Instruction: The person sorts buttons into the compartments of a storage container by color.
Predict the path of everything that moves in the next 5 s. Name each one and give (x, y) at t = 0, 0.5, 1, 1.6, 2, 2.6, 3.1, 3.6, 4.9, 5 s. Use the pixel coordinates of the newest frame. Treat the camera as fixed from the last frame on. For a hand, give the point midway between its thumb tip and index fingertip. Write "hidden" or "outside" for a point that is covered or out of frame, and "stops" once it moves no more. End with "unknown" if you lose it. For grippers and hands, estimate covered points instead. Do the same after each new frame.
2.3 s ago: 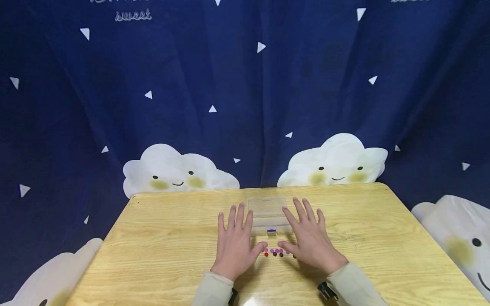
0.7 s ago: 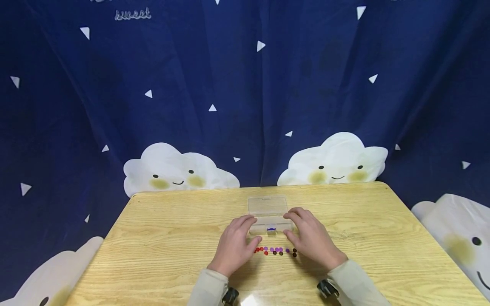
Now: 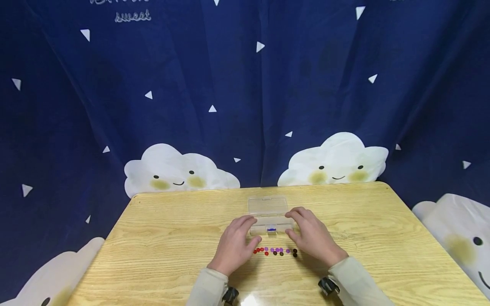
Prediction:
left hand: (261, 228) (266, 228) (273, 226) (277, 226) (277, 226) (278, 227) (280, 227) (282, 227) (267, 241) (266, 242)

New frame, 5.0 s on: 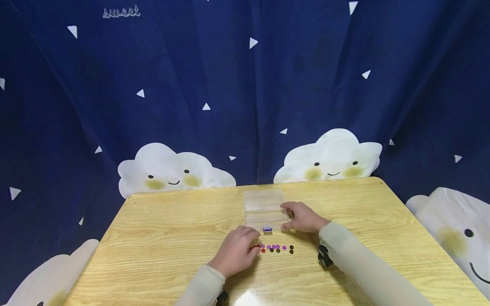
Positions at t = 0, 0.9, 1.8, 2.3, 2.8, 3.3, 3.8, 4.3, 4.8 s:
left hand: (262, 240) (261, 241) (260, 245) (260, 245) (260, 246) (259, 245) (256, 243) (255, 246) (254, 248)

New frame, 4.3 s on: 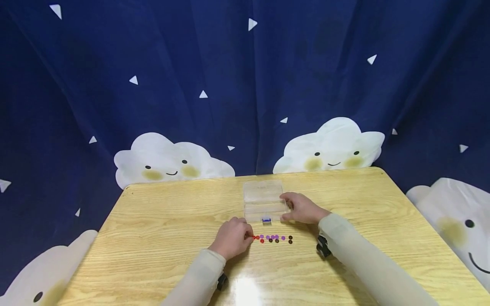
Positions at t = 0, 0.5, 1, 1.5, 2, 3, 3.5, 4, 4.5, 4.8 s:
red button: hidden hidden hidden hidden (238, 206) (242, 197) (249, 199) (252, 201) stops
left hand: (254, 238) (253, 239) (250, 237) (249, 228) (245, 208) (250, 200) (254, 200) (256, 202) stops

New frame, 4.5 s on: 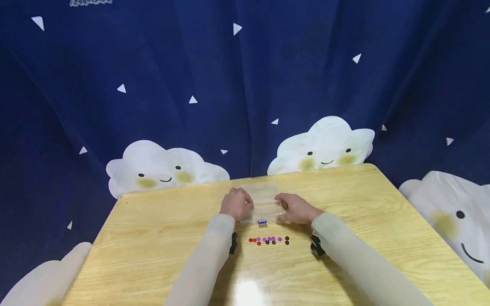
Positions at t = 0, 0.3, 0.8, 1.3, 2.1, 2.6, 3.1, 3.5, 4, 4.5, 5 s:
left hand: (253, 207) (254, 206) (254, 206) (255, 206) (254, 204) (260, 227) (258, 237) stops

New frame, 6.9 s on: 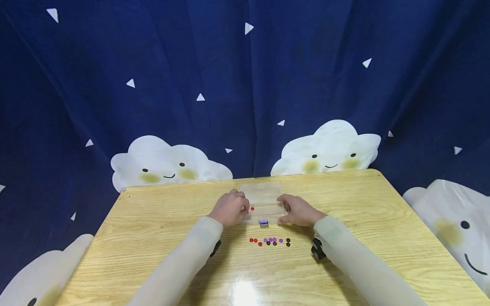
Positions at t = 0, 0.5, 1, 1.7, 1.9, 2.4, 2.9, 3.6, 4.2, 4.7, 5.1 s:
left hand: (248, 212) (252, 212) (253, 212) (254, 213) (254, 214) (253, 214) (253, 211) (244, 216) (249, 217) (260, 228) (266, 238)

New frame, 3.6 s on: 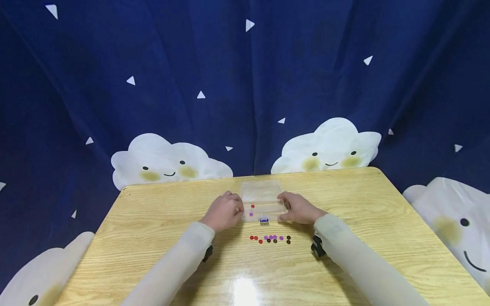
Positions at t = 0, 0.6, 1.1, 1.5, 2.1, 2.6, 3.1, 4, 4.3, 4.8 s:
left hand: (244, 213) (249, 215) (260, 226) (267, 236) (270, 239) stops

